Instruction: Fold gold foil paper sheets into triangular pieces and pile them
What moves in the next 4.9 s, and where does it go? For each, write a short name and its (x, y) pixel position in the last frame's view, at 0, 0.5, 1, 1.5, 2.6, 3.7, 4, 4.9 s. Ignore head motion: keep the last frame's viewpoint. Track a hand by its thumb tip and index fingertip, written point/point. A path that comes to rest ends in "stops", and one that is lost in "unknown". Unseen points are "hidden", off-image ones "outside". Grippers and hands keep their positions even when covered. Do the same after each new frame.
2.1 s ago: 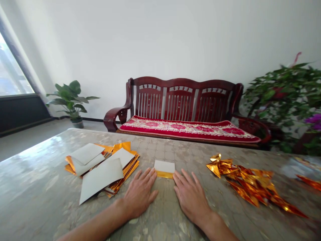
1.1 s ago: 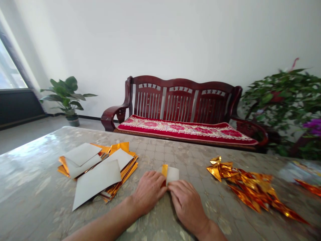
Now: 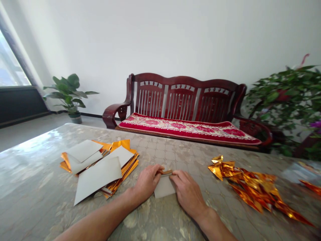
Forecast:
gold foil paper sheet with white back: (165, 183) (165, 184) (167, 182) (168, 178) (166, 176) stops
left hand: (159, 174)/(163, 171) (159, 176)/(166, 174) (165, 195)/(165, 186) (163, 182)/(161, 185) (157, 174)/(155, 178) (155, 173)/(152, 177) stops
right hand: (177, 181)/(170, 178) (178, 182)/(171, 179) (175, 188)/(172, 182) (173, 189)/(173, 176) (175, 175)/(176, 179) (175, 173)/(174, 177) stops

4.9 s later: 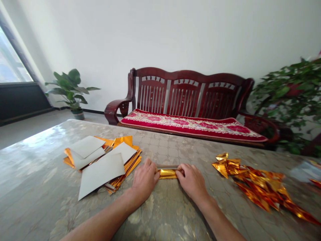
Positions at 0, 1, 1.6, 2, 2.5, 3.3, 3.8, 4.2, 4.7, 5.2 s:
left hand: (158, 171)/(155, 172) (168, 185)/(174, 180) (176, 197)/(178, 183) (171, 201)/(172, 183) (169, 199)/(172, 182) (161, 178)/(167, 180) (163, 178)/(161, 181) (161, 177)/(164, 179) (163, 177)/(162, 180) (161, 175)/(162, 177)
right hand: (179, 170)/(179, 173) (179, 171)/(179, 174) (176, 169)/(181, 156) (180, 170)/(184, 159) (178, 171)/(177, 173) (170, 177)/(171, 181) (171, 178)/(171, 180) (169, 175)/(170, 179) (167, 177)/(168, 179) (171, 175)/(168, 175)

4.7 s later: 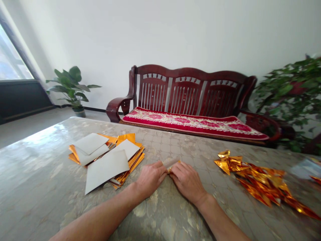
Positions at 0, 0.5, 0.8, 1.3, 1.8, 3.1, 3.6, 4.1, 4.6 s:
left hand: (166, 173)/(165, 176) (165, 171)/(165, 173) (168, 174)/(169, 175) (168, 177)/(167, 178) (168, 192)/(170, 178) (166, 173)/(166, 176) (158, 170)/(167, 172) stops
right hand: (170, 173)/(172, 175) (175, 171)/(171, 171) (174, 171)/(170, 170) (178, 172)/(175, 165) (177, 177)/(175, 164) (171, 172)/(171, 175) (172, 169)/(172, 173) stops

